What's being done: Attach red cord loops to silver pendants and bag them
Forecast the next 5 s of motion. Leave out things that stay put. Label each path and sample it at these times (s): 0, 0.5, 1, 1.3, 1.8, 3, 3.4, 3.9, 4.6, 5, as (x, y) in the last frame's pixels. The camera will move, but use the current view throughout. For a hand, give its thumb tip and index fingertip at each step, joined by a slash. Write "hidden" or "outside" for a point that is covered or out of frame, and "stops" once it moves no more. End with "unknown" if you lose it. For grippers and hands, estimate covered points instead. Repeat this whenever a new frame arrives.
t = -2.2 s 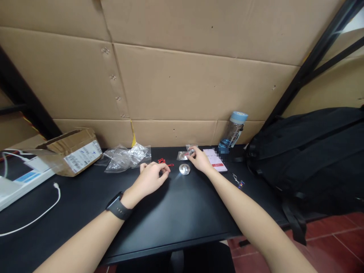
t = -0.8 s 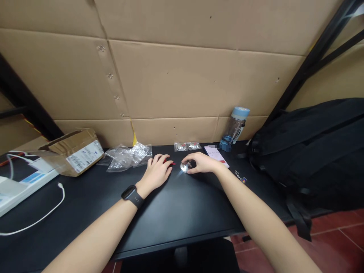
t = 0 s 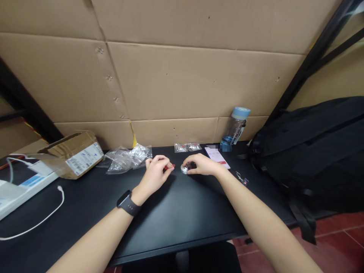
silver disc pendant: (186, 167) (189, 163) (175, 164) (174, 165) (173, 166) (178, 170) (183, 175) (181, 184) stops
red cord loop: (172, 166) (171, 166) (171, 165) (172, 165) (171, 166) (176, 172) (178, 177) (181, 183) stops
left hand: (172, 167)/(171, 170) (171, 165)/(172, 167) (170, 163)/(171, 165) (169, 165)/(171, 166) (168, 166)/(170, 168) (166, 171)/(177, 172) (170, 182)/(187, 180) (164, 171)/(166, 169) (164, 169)/(163, 170) (166, 167)/(164, 169)
right hand: (189, 173)/(183, 168) (192, 172)/(182, 162) (176, 175)/(172, 158) (175, 176)/(172, 159) (172, 176)/(174, 162) (182, 172)/(181, 173) (184, 170)/(184, 172) (188, 172)/(183, 170) (191, 172)/(184, 168) (189, 171)/(184, 165)

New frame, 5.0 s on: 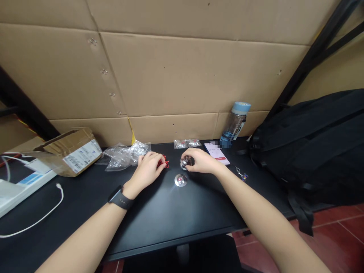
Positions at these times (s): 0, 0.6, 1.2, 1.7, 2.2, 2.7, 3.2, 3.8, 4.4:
silver disc pendant: (186, 161) (176, 159) (174, 161) (171, 161) (172, 161) (170, 160) (173, 163) (177, 166) (177, 168)
red cord loop: (167, 164) (170, 160) (173, 162) (169, 162) (170, 163) (172, 162) (173, 162) (175, 165) (177, 167)
left hand: (165, 164)/(163, 165) (169, 161)/(169, 163) (169, 161)/(170, 161) (168, 163)/(169, 162) (168, 162)/(170, 162) (167, 161)/(169, 162) (168, 162)/(169, 162) (163, 170)/(178, 171) (166, 176)/(181, 174)
right hand: (188, 167)/(183, 162) (179, 168)/(175, 154) (176, 170)/(174, 155) (174, 172)/(173, 157) (173, 172)/(174, 157) (173, 169)/(176, 158) (173, 163)/(172, 163) (179, 165)/(178, 168) (182, 167)/(182, 169)

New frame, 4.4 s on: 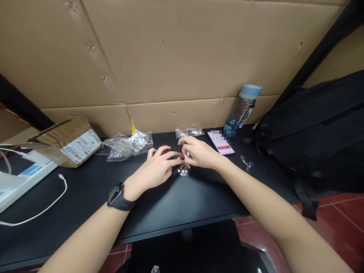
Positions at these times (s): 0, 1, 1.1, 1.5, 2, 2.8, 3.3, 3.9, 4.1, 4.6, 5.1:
silver disc pendant: (180, 158) (173, 164) (172, 167) (170, 171) (168, 171) (168, 171) (168, 171) (168, 171) (168, 171) (170, 170) (170, 168)
red cord loop: (180, 157) (174, 161) (173, 165) (170, 166) (167, 168) (167, 168) (167, 168) (167, 168) (167, 168) (167, 164) (167, 159)
small clear plastic bag: hidden hidden hidden hidden (138, 140) (136, 141) (122, 144) (151, 153) (153, 165) (144, 149) (144, 149)
left hand: (169, 166)/(184, 164) (173, 162)/(172, 163) (172, 165)/(170, 166) (169, 162)/(168, 159) unknown
right hand: (186, 157)/(185, 158) (185, 160)/(184, 160) (187, 169)/(185, 166) (185, 171)/(183, 170) (186, 167)/(184, 167) (186, 156)/(188, 163) (186, 159)/(186, 163) (187, 160)/(184, 163) (183, 169)/(182, 164) (184, 172)/(182, 171) (187, 164)/(187, 167)

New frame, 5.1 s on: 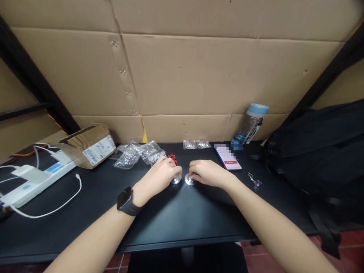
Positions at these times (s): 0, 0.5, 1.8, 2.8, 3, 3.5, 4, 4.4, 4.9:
silver disc pendant: (190, 179) (189, 178) (183, 158) (182, 161) (183, 162) (181, 161) (185, 160) (189, 179) (196, 186)
silver disc pendant: (176, 178) (179, 168) (180, 160) (181, 161) (181, 162) (180, 161) (184, 160) (188, 180) (195, 187)
red cord loop: hidden hidden (189, 158) (188, 160) (188, 161) (187, 162) (191, 160) (195, 176) (196, 183)
red cord loop: (174, 169) (175, 164) (175, 159) hidden hidden hidden (181, 161) hidden hidden
small clear plastic bag: (158, 158) (158, 158) hidden hidden hidden hidden (166, 171) (180, 190) (180, 180)
left hand: (176, 173)/(178, 178) (173, 166)/(178, 166) (181, 157)/(175, 155) (180, 159)/(175, 156) (179, 160)/(175, 156) (178, 161)/(176, 158) (155, 174)/(166, 164) (173, 195)/(179, 183) (179, 210)/(191, 196)
right hand: (193, 176)/(193, 178) (192, 173)/(192, 176) (188, 159)/(187, 160) (185, 161)/(185, 156) (185, 160)/(182, 154) (182, 168)/(181, 154) (186, 167)/(183, 154) (196, 186)/(186, 177) (202, 193)/(198, 185)

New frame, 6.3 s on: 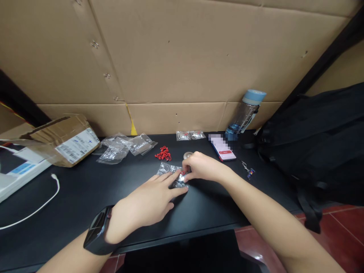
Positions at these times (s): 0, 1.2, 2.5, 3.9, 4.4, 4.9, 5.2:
silver disc pendant: (181, 178) (171, 176) (174, 160) (176, 153) (175, 155) (179, 159) (180, 159)
silver disc pendant: (181, 179) (171, 177) (174, 161) (176, 154) (175, 156) (179, 160) (180, 160)
red cord loop: (181, 175) hidden hidden (176, 155) (174, 155) (181, 156) (179, 158)
small clear plastic bag: (172, 175) (171, 175) (174, 160) (176, 153) (175, 155) (179, 159) (179, 160)
left hand: (170, 203)/(188, 190) (161, 185)/(163, 168) (166, 153)/(163, 156) (169, 154)/(172, 148) (167, 152)/(167, 153) (174, 157)/(174, 154) (176, 162)/(173, 149)
right hand: (186, 180)/(187, 174) (185, 185)/(177, 180) (181, 154)/(184, 154) (184, 151)/(180, 146) (182, 154)/(180, 153) (184, 150)/(187, 151) (183, 150)/(186, 149)

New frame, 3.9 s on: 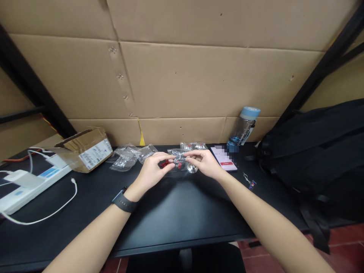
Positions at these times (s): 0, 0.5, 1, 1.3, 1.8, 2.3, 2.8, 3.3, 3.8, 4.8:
silver disc pendant: (179, 162) (179, 164) (182, 168) (182, 168) (180, 164) (195, 152) (184, 151) (174, 147) stops
silver disc pendant: (179, 163) (179, 165) (182, 168) (182, 169) (180, 165) (195, 153) (184, 151) (174, 147) stops
small clear plastic bag: (179, 162) (179, 163) (182, 168) (182, 168) (180, 164) (195, 152) (184, 150) (174, 147) stops
left hand: (173, 163)/(176, 158) (171, 162)/(172, 163) (178, 166)/(177, 164) (179, 171)/(177, 158) (176, 169)/(175, 158) (178, 175)/(181, 171) (176, 177)/(179, 176) (170, 171)/(174, 173) (151, 157)/(154, 156) (173, 168)/(176, 167)
right hand: (186, 160)/(183, 156) (185, 164)/(183, 162) (186, 160)/(189, 161) (186, 160)/(189, 159) (187, 165)/(187, 154) (201, 154)/(201, 153) (191, 154)/(185, 151) (183, 149)/(174, 147) (181, 149)/(174, 148) (193, 172)/(187, 166)

